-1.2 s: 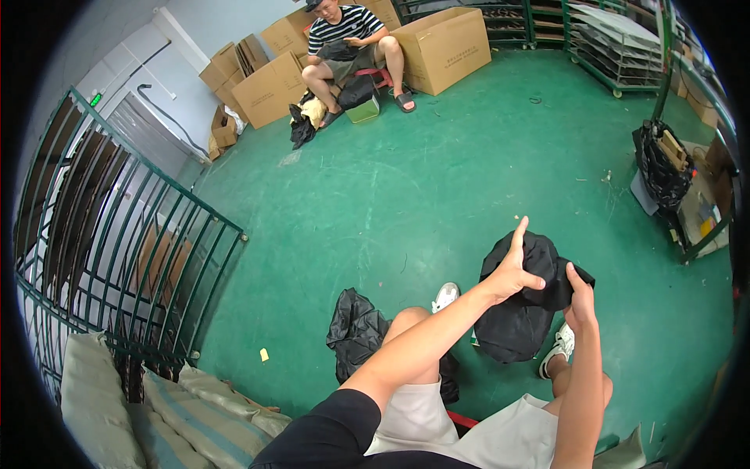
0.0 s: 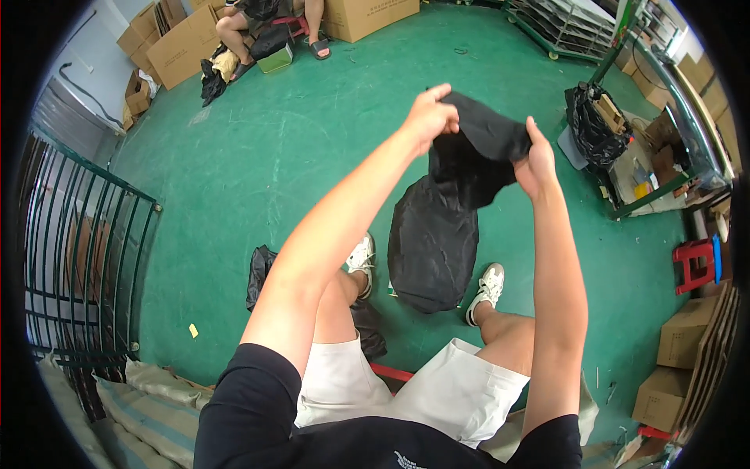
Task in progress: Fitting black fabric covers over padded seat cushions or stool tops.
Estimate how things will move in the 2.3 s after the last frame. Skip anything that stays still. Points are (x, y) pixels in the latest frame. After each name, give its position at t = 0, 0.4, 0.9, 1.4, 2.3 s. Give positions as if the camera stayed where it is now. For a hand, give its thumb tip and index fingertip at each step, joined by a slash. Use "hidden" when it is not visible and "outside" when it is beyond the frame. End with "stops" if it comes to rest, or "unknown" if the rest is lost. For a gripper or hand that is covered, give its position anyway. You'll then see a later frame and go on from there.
black fabric cover: (478, 147) (450, 157) (434, 228) (462, 178) (438, 221)
left hand: (455, 118)/(447, 91) (428, 165)/(424, 136) (407, 259)/(404, 237) (429, 165)/(426, 147) (407, 247)/(400, 225)
right hand: (528, 121)/(507, 122) (493, 172)/(478, 170) (454, 262)/(448, 263) (499, 174)/(495, 171) (465, 251)/(464, 252)

